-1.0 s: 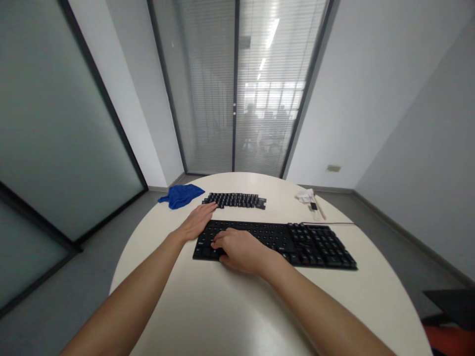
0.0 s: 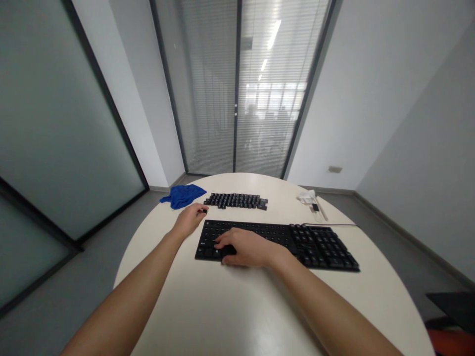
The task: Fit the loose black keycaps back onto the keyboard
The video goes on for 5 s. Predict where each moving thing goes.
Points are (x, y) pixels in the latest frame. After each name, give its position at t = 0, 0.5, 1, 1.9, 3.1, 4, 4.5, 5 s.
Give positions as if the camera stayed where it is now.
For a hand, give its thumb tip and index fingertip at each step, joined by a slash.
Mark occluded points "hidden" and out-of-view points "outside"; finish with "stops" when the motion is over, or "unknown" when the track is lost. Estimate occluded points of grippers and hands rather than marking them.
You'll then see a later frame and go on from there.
wide black keycap: (204, 211) (225, 217) (232, 225) (230, 226) (220, 242) stops
left hand: (205, 214)/(208, 210) (224, 223)/(229, 212) (232, 229)/(233, 213) (227, 228)/(228, 227) (221, 231)/(226, 227) (221, 242)/(226, 226) stops
right hand: (224, 263)/(215, 249) (237, 227)/(237, 220) (235, 231)/(233, 224) (234, 232)/(232, 229) (223, 249)/(220, 246) (225, 245)/(221, 246) stops

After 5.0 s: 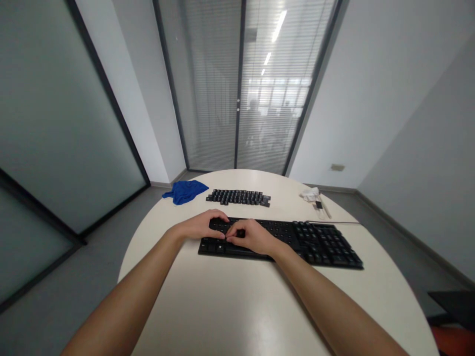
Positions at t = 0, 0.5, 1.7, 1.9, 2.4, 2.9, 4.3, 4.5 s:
small black keycap: (222, 203) (222, 203) (222, 203) (222, 203) (222, 203) (222, 203) (215, 211) (215, 211)
left hand: (224, 237)/(230, 222) (224, 237)/(229, 223) (226, 238)/(227, 213) (226, 241)/(229, 213) (226, 223)/(227, 211) (219, 209)/(223, 198) (218, 211)/(218, 214) (218, 211)/(217, 215)
right hand: (228, 240)/(227, 242) (229, 243)/(229, 242) (229, 242)/(228, 240) (229, 242)/(228, 241) (232, 238)/(229, 241) (245, 238)/(242, 230) (252, 242)/(243, 234) (252, 241)/(243, 234)

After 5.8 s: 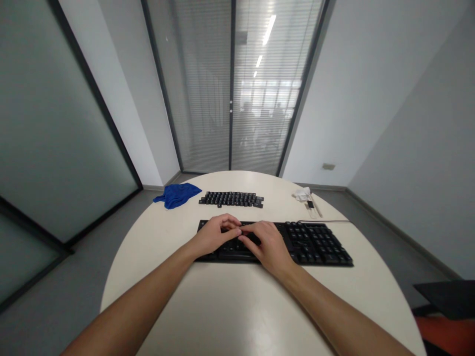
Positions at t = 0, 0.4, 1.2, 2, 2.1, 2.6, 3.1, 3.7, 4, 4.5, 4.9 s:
small black keycap: (240, 229) (235, 238) (232, 241) (229, 242) (229, 242) (228, 244) stops
left hand: (242, 231)/(240, 227) (236, 235)/(234, 235) (230, 243)/(235, 244) (228, 245)/(230, 245) (228, 246)/(230, 245) (228, 249)/(231, 245) (228, 244)/(228, 246) (226, 243)/(230, 237) (226, 242)/(228, 235) (225, 239)/(228, 231) (218, 212)/(221, 202)
right hand: (241, 238)/(241, 232) (235, 243)/(236, 237) (237, 243)/(236, 241) (240, 243)/(236, 242) (240, 243)/(236, 243) (241, 244)/(236, 243) (238, 249)/(234, 248) (234, 261)/(227, 251) (234, 261)/(227, 251) (234, 261)/(230, 253) (235, 261)/(231, 254)

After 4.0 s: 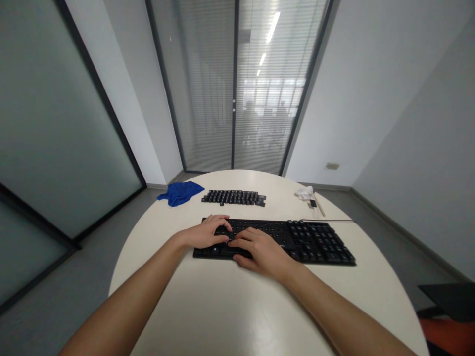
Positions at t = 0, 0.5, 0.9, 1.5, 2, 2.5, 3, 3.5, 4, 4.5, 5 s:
small black keycap: (222, 204) (222, 204) (222, 204) (222, 204) (212, 210) (203, 206) (239, 234) (240, 238) (239, 240) (238, 242) (236, 243)
left hand: (228, 240)/(230, 233) (227, 237)/(230, 229) (220, 211)/(223, 201) (224, 217)/(225, 206) (211, 211)/(215, 212) (206, 209)/(207, 207) (237, 237)/(238, 234) (236, 241)/(238, 240) (237, 244)/(240, 242) (236, 247)/(238, 245) (235, 239)/(237, 235)
right hand: (235, 258)/(229, 248) (235, 258)/(232, 250) (236, 258)/(232, 251) (236, 257)/(232, 250) (237, 258)/(232, 250) (237, 257)/(231, 250) (245, 238)/(243, 234) (246, 238)/(242, 237) (246, 239)/(242, 238) (245, 241)/(241, 241) (240, 257)/(235, 247)

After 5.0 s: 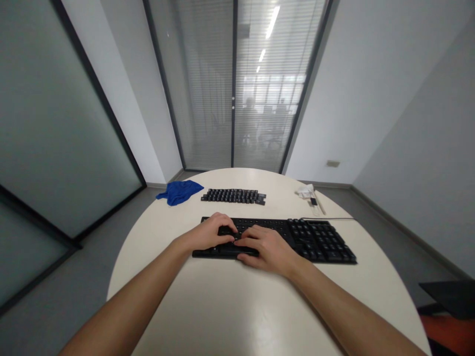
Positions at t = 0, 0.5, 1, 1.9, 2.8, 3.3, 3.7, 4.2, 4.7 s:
black keyboard: (273, 240) (273, 240) (271, 239) (255, 236) stops
long black keycap: (261, 203) (261, 203) (261, 203) (261, 203) (263, 203) (260, 206) (263, 210) (266, 229) (267, 231)
left hand: (234, 239)/(236, 234) (233, 239)/(236, 229) (231, 242)/(234, 229) (239, 236)/(237, 218) unknown
right hand: (240, 256)/(235, 246) (242, 262)/(235, 246) (248, 265)/(238, 247) (253, 244)/(249, 227) (264, 207)/(265, 200) (263, 207)/(265, 207) (267, 214)/(262, 212) (268, 232)/(266, 231) (269, 232)/(268, 234)

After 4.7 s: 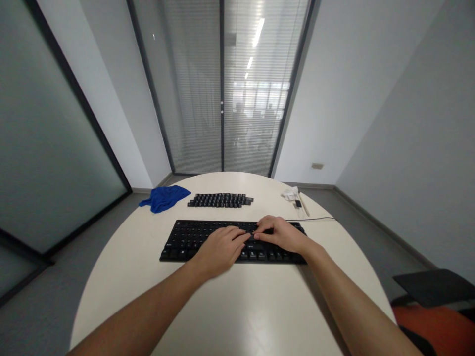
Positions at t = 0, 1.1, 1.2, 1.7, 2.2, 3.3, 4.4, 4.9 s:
left hand: (243, 245)/(251, 237) (244, 247)/(253, 241) (244, 248)/(253, 242) (249, 260)/(254, 242) unknown
right hand: (254, 237)/(254, 238) (255, 240)/(258, 241) (255, 242)/(259, 242) (258, 240)/(257, 241) (259, 241)/(256, 241) (257, 228)/(251, 225) (255, 217)/(256, 214) (249, 207)/(249, 200)

